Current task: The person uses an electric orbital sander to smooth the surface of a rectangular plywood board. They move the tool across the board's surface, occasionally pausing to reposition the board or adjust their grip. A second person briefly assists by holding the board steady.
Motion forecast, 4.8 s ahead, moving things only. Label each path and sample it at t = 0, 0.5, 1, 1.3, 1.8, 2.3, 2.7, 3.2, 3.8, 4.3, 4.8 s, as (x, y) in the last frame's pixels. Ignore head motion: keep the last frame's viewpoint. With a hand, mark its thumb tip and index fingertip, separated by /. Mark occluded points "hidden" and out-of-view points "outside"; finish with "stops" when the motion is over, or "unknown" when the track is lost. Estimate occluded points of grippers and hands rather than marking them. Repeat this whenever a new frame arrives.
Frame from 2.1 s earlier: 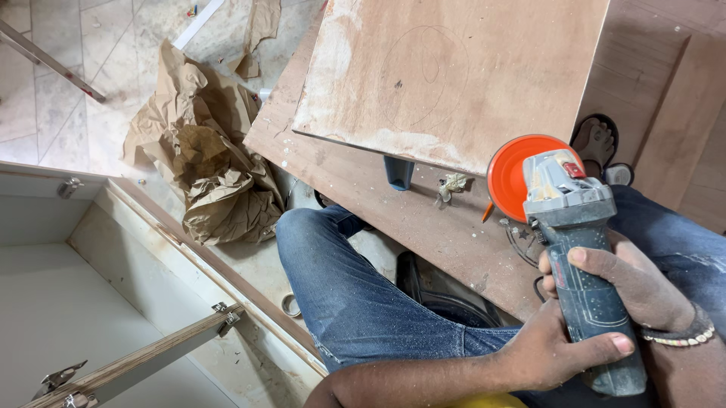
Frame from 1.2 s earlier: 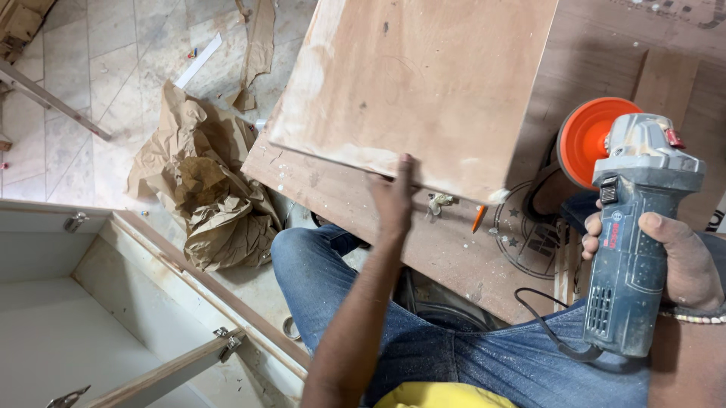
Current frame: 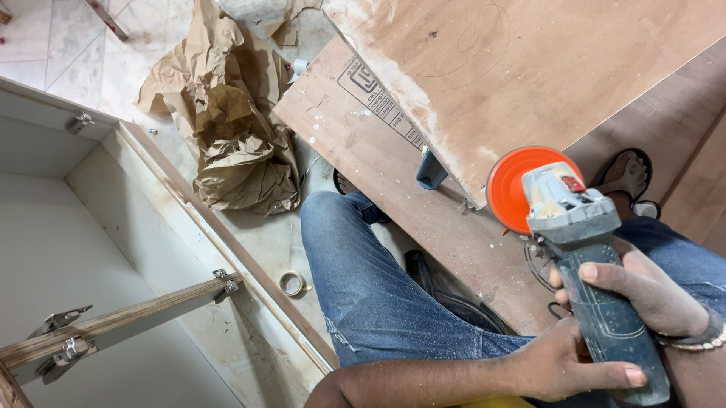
blue-grey power sander with orange disc: (579, 249) (555, 250) (599, 234) (673, 200) outside (672, 197) (629, 184) (511, 190) (483, 198) (515, 180) (640, 158)
rectangular plywood board with white filler edges: (522, 51) (522, 51) (522, 51) (522, 51) outside outside outside outside stops
left hand: (628, 377)/(623, 360) (631, 377)/(626, 369) (658, 355)/(652, 347) (471, 218)/(493, 220) (444, 109)/(432, 125) (359, 69)/(363, 83) (354, 131)/(342, 119) (563, 276)/(551, 249) (540, 280)/(529, 232) (569, 261)/(554, 217) (444, 158)/(455, 158)
right hand: (586, 267)/(562, 246) (564, 266)/(541, 251) (600, 243)/(579, 231) (681, 206)/(633, 195) outside/(712, 183) (693, 222)/(635, 198) (635, 202)/(598, 200) (509, 203)/(489, 189) (485, 218)/(465, 205) (523, 196)/(504, 204) (645, 156)/(601, 170)

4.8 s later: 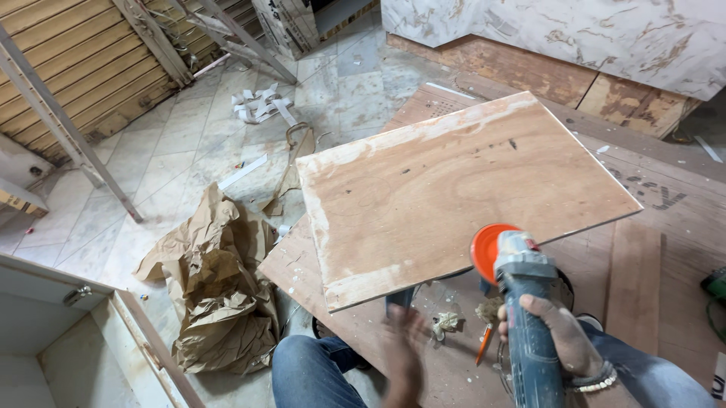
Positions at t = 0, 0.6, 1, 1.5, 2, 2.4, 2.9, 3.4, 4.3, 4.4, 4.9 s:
blue-grey power sander with orange disc: (525, 300) (532, 289) (531, 291) (530, 280) (535, 265) (517, 275) (479, 289) (457, 283) (400, 298) (409, 300) (436, 301)
rectangular plywood board with white filler edges: (454, 198) (450, 209) (456, 208) (462, 202) (457, 187) (449, 187) (442, 193) (428, 180) stops
left hand: (396, 313)/(408, 314) (342, 285)/(354, 286) (315, 302)/(330, 305) (313, 288)/(313, 285) (320, 263)/(322, 275) (321, 267)/(321, 277) (312, 273)/(322, 281) (395, 312)/(417, 314) (442, 364)/(448, 358) (452, 366)/(456, 362) (483, 375)/(486, 375)
right hand: (524, 298)/(508, 313) (535, 292)/(515, 287) (532, 294)/(512, 294) (529, 279)/(510, 288) (535, 258)/(513, 270) (518, 271)/(498, 272) (483, 307)/(469, 302) (456, 287)/(447, 290) (395, 298)/(393, 301) (403, 300)/(401, 305) (435, 301)/(427, 312)

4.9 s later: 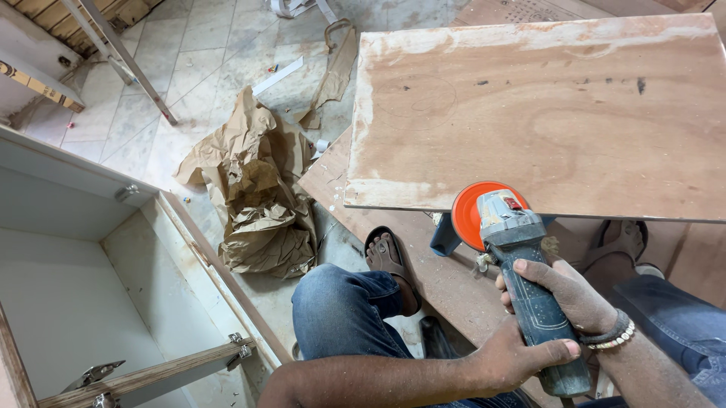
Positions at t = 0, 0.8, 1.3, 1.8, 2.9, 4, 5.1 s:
blue-grey power sander with orange disc: (520, 261) (560, 273) (628, 265) (548, 222) (506, 272) (550, 301) (584, 285)
left hand: (571, 348)/(567, 343) (607, 366)/(606, 354) (532, 275)/(547, 292) (461, 240)/(463, 248) (502, 317)/(523, 333) (576, 380)/(579, 379) (595, 358)/(597, 365)
right hand: (521, 262)/(504, 268) (566, 273)/(543, 275) (631, 260)/(594, 254) (521, 261)/(509, 247) (510, 278)/(490, 283) (555, 303)/(531, 307) (587, 288)/(558, 279)

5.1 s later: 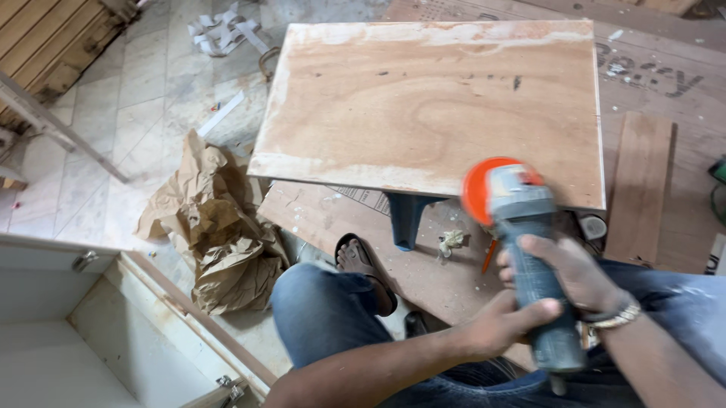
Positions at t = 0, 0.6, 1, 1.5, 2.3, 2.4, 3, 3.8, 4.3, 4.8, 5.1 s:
blue-grey power sander with orange disc: (526, 240) (534, 258) (588, 261) (642, 236) (506, 276) (489, 273) (494, 298) (538, 283) (552, 269) (502, 291) (542, 279)
rectangular plywood board with white filler edges: (433, 108) (433, 108) (433, 108) (409, 111) (426, 122) (432, 123) (435, 123) (426, 126) (422, 128) stops
left hand: (547, 305)/(556, 308) (564, 332)/(564, 328) (612, 328)/(610, 331) (443, 187)/(455, 201) (346, 178)/(353, 192) (344, 178)/(353, 190) (344, 178)/(353, 189) (341, 174)/(348, 185) (341, 175)/(348, 184) (342, 175)/(349, 184) (352, 180)/(358, 188)
right hand: (526, 243)/(506, 240) (538, 265)/(516, 265) (594, 263)/(568, 275) (659, 232)/(613, 228) (512, 281)/(494, 283) (494, 275)/(481, 283) (499, 303)/(487, 300) (547, 294)/(531, 300) (559, 275)/(537, 281) (509, 300)/(493, 300) (548, 285)/(529, 288)

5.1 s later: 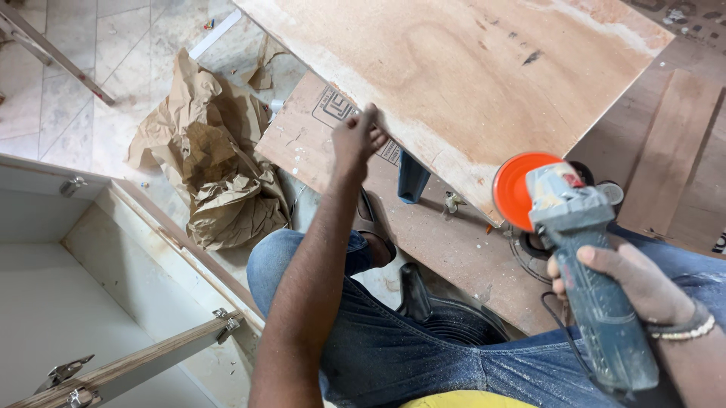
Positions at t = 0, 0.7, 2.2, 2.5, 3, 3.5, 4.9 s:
blue-grey power sander with orange disc: (576, 244) (635, 219) (462, 191) (441, 197) (425, 188) (459, 212) (485, 207)
rectangular plywood board with white filler edges: (459, 54) (449, 34) (497, 51) stops
left hand: (376, 109)/(381, 119) (396, 134)/(392, 144) (502, 281)/(500, 252) (491, 272)/(486, 246) (471, 259)/(469, 240) (507, 293)/(501, 270) (527, 287)/(517, 272)
right hand: (585, 252)/(557, 251) (650, 227)/(606, 215) (467, 200)/(451, 197) (439, 201)/(430, 206) (423, 189)/(419, 197) (459, 217)/(451, 218) (482, 214)/(468, 204)

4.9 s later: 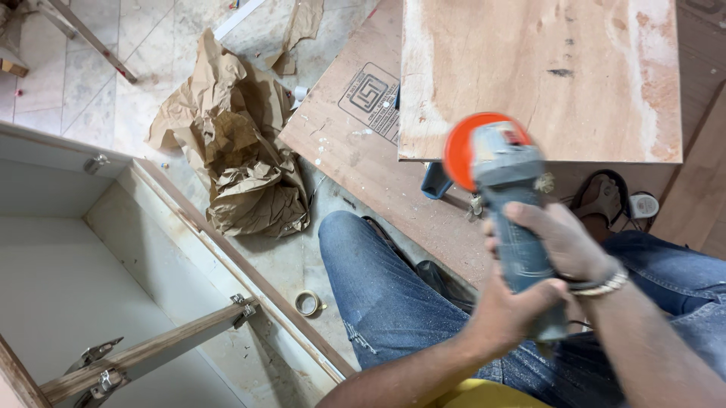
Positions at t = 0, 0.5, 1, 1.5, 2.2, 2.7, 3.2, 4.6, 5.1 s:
blue-grey power sander with orange disc: (510, 204) (469, 210) (523, 215) (553, 215) (582, 216) (610, 225) (657, 221) (719, 239) outside
rectangular plywood board with white filler edges: (539, 40) (539, 40) (539, 40) (539, 40) (539, 40) (539, 40) (539, 40) (539, 40) (552, 9)
left hand: (553, 286)/(540, 271) (518, 282)/(513, 265) (571, 297)/(568, 283) (598, 299)/(593, 289) (624, 302)/(615, 291) (652, 312)/(641, 298) (693, 311)/(674, 301) outside/(691, 297) (588, 207)/(618, 137)
right hand: (510, 210)/(491, 201) (466, 214)/(454, 212) (524, 217)/(505, 218) (558, 213)/(530, 213) (586, 215)/(558, 214) (617, 221)/(585, 219) (659, 223)/(620, 227) (725, 249)/(671, 238) outside

